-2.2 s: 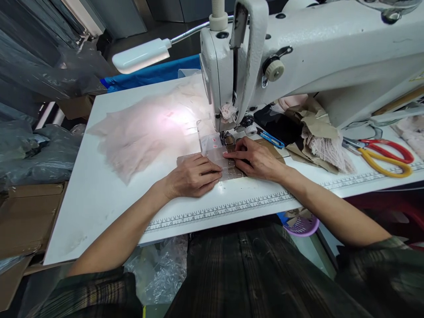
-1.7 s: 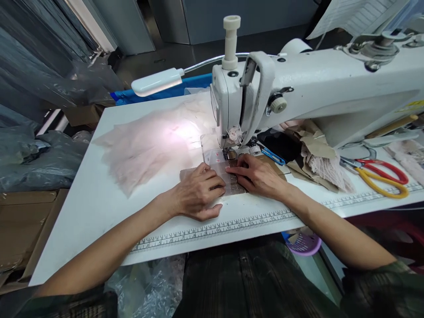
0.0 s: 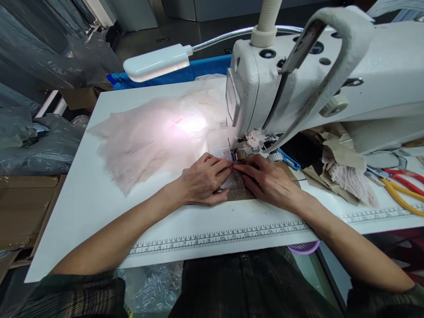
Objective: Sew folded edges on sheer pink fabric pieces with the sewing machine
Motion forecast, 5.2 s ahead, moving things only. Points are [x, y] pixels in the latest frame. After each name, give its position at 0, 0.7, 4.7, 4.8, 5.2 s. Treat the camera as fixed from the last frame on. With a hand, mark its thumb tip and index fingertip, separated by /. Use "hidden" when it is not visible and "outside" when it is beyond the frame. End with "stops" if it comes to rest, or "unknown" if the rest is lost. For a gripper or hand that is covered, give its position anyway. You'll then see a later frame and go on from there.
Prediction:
sheer pink fabric piece: hidden hidden [208, 197] [203, 201] [200, 225]
left hand: [229, 189]/[232, 173] [227, 185]/[231, 162] [180, 176]/[173, 180] [181, 179]/[173, 180] [201, 215]/[202, 188]

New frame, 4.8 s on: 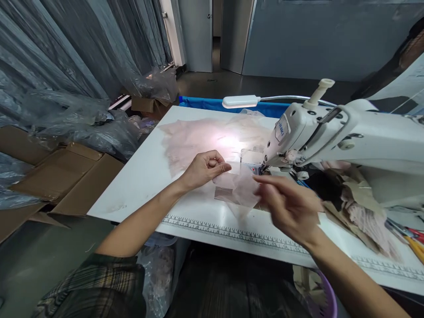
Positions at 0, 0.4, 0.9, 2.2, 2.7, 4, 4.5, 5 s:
sheer pink fabric piece: [241, 189] [239, 201] [248, 254] [249, 190] [249, 189] [251, 188] [250, 192] [249, 192]
left hand: [233, 167]/[222, 170] [247, 190]/[245, 178] [276, 227]/[278, 221] [256, 193]/[261, 180] [254, 194]/[253, 194] [255, 198]/[252, 198] [255, 198]/[252, 197] [254, 182]/[254, 180]

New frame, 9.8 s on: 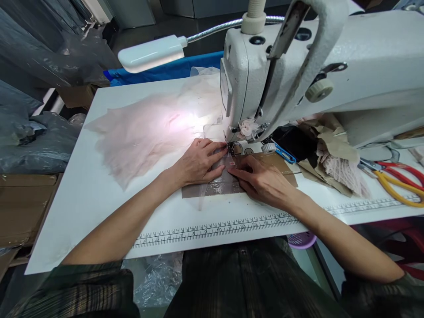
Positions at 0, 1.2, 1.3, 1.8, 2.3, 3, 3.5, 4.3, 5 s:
sheer pink fabric piece: [220, 178] [219, 178] [219, 178] [220, 178] [221, 176] [224, 166] stops
left hand: [224, 167]/[228, 154] [227, 167]/[228, 154] [227, 168]/[228, 154] [228, 168]/[229, 160] [227, 166]/[229, 160] [228, 183]/[233, 177] [231, 180]/[230, 181] [233, 184]/[231, 184] [231, 189]/[231, 182]
right hand: [243, 178]/[230, 173] [242, 178]/[230, 171] [242, 178]/[230, 171] [242, 177]/[230, 170] [241, 174]/[230, 167] [248, 160]/[243, 160] [252, 159]/[243, 157] [243, 171]/[232, 164] [241, 171]/[232, 163]

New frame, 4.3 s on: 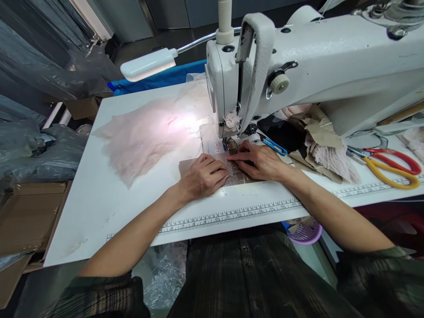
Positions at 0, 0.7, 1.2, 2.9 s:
sheer pink fabric piece: [219, 163] [219, 162] [217, 159] [211, 143]
left hand: [227, 177]/[226, 177] [225, 181]/[226, 176] [225, 178]/[225, 168] [222, 170]/[222, 149]

